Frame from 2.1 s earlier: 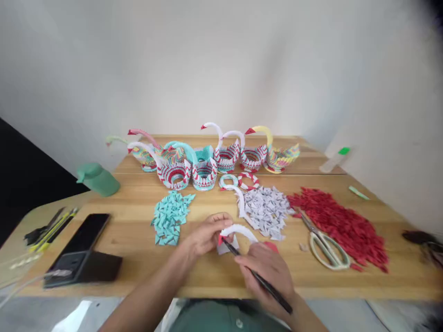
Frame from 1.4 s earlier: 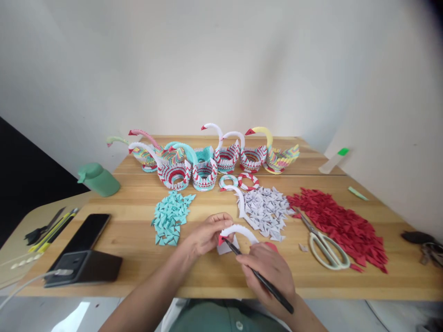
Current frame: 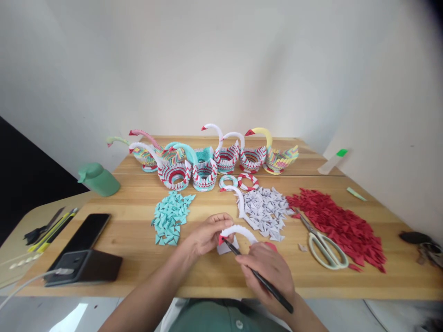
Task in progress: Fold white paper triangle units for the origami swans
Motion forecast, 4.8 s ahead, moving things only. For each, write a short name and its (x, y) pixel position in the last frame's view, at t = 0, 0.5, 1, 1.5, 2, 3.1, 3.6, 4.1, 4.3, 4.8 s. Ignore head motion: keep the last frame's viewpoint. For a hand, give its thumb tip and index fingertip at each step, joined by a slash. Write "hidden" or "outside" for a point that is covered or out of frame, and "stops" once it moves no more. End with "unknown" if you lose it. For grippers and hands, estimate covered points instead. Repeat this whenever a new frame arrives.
black marker pen: (258, 276) (258, 275) (259, 276) (258, 276) hidden (274, 241) (272, 251) (285, 257) (287, 256) (294, 261)
white paper swan neck with red beak: (240, 230) (240, 229) (240, 230) (240, 229) (246, 233) (253, 225) (239, 232) (237, 239) (238, 238) (234, 246)
left hand: (234, 222)/(231, 225) (233, 223)/(231, 225) (233, 223)/(232, 226) (233, 222)/(231, 225) (233, 222)/(231, 225) (239, 226)/(244, 227) (234, 218)/(240, 227) (236, 221)/(238, 232) (236, 222)/(239, 234) (236, 223)/(238, 238)

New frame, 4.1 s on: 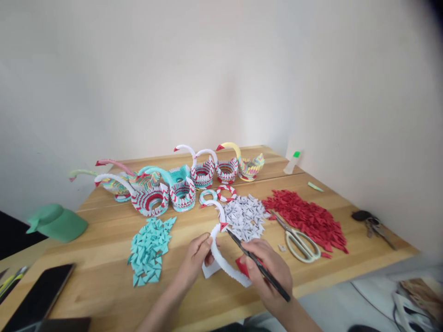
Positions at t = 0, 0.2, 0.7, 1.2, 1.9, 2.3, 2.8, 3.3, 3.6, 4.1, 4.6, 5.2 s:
white paper swan neck with red beak: (217, 256) (218, 255) (214, 265) (214, 266) stops

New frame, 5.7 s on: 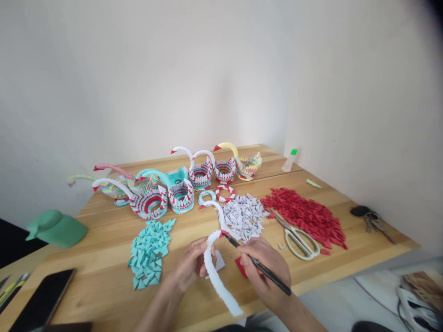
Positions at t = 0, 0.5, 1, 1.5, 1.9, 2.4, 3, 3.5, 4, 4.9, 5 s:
black marker pen: (256, 264) (256, 263) (256, 263) (256, 263) (255, 264) (256, 263) (262, 266) (257, 265) (256, 263) (248, 264) (246, 262)
white paper swan neck with red beak: (210, 268) (210, 269) (211, 269) (211, 269) (211, 269) (211, 269) (209, 268) (209, 269) (210, 269) (217, 252) (221, 250)
left hand: (209, 240)/(214, 255) (209, 240)/(215, 256) (208, 241)/(214, 256) (208, 240)/(214, 255) (208, 240)/(214, 255) (208, 240)/(214, 254) (208, 238)/(212, 253) (208, 240)/(212, 255) (208, 240)/(213, 255) (207, 236)/(213, 245) (211, 237)/(217, 247)
right hand: (247, 257)/(239, 253) (246, 256)/(237, 252) (247, 256)/(238, 252) (247, 256)/(238, 253) (246, 257)/(237, 253) (248, 256)/(239, 253) (253, 259)/(246, 252) (247, 258)/(239, 254) (245, 257)/(237, 253) (237, 270)/(235, 254) (236, 269)/(233, 255)

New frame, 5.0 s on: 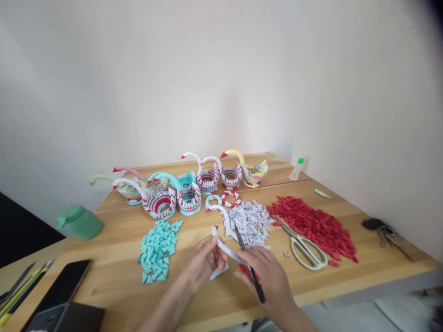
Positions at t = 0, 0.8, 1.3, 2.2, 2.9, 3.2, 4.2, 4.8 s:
black marker pen: (249, 262) (255, 229) (237, 219) (256, 245) (243, 264) (243, 263) (241, 260) (240, 260)
white paper swan neck with red beak: (226, 249) (239, 213) (226, 215) (226, 235) (232, 235) stops
left hand: (217, 236)/(222, 246) (207, 262)/(204, 277) (196, 261)/(200, 270) (225, 225)/(226, 242) (237, 241)/(228, 255) (239, 243)/(229, 257) (240, 247)/(234, 258) (240, 246)/(236, 260)
right hand: (240, 268)/(237, 254) (248, 226)/(248, 221) (230, 221)/(231, 215) (243, 242)/(241, 235) (233, 256)/(226, 254) (233, 256)/(225, 252) (233, 253)/(225, 250) (232, 252)/(224, 249)

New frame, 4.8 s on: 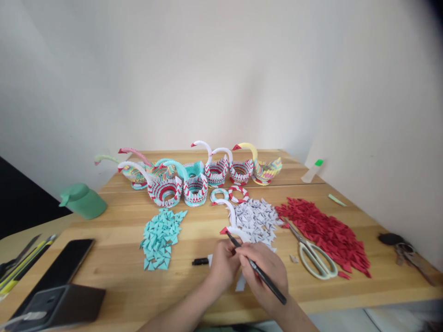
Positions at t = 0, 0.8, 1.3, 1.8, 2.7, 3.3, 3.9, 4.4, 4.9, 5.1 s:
black marker pen: (255, 267) (254, 266) (255, 265) (253, 263) (269, 263) (256, 265) (301, 267) (339, 293) (317, 288) (307, 285)
white paper swan neck with red beak: (243, 235) (243, 235) (243, 235) (243, 234) (245, 244) (244, 237) (236, 230) (223, 222) stops
left hand: (251, 249)/(245, 262) (251, 251)/(244, 261) (251, 250)/(244, 260) (252, 250)/(248, 262) (247, 241)/(239, 254) (252, 249)/(245, 262) (235, 217)/(230, 233) (224, 213)/(222, 227) (222, 215)/(220, 227) (223, 217)/(221, 228)
right hand: (244, 256)/(237, 253) (244, 255)/(236, 252) (244, 255)/(236, 251) (243, 254)/(235, 251) (257, 255)/(250, 245) (246, 255)/(237, 251) (287, 255)/(280, 245) (322, 282)/(315, 268) (302, 279)/(295, 268) (293, 277)/(287, 265)

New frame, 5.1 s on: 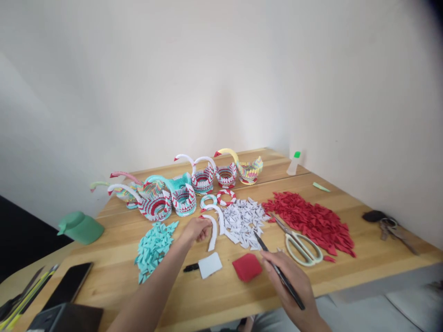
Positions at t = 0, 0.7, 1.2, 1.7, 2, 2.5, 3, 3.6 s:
black marker pen: (278, 270) (276, 269) (274, 270) (263, 269) (252, 267) (164, 270) (159, 283) (172, 283)
white paper swan neck with red beak: (215, 227) (211, 223) (214, 211) stops
black pen cap: (191, 267) (191, 267) (191, 267) (191, 267) (191, 267) (191, 267) (187, 251) (190, 238)
left hand: (211, 221)/(209, 232) (209, 240)/(205, 243) (216, 225)/(211, 222) (252, 256)/(252, 272) (242, 254)/(244, 260) (159, 262)/(161, 264) (161, 274)/(163, 279) (176, 277)/(177, 280)
right hand: (267, 266)/(260, 255) (266, 266)/(260, 256) (264, 266)/(256, 257) (257, 269)/(254, 249) (246, 269)/(239, 248) (203, 263)/(200, 259) (187, 255)/(179, 252) (189, 237)/(188, 232)

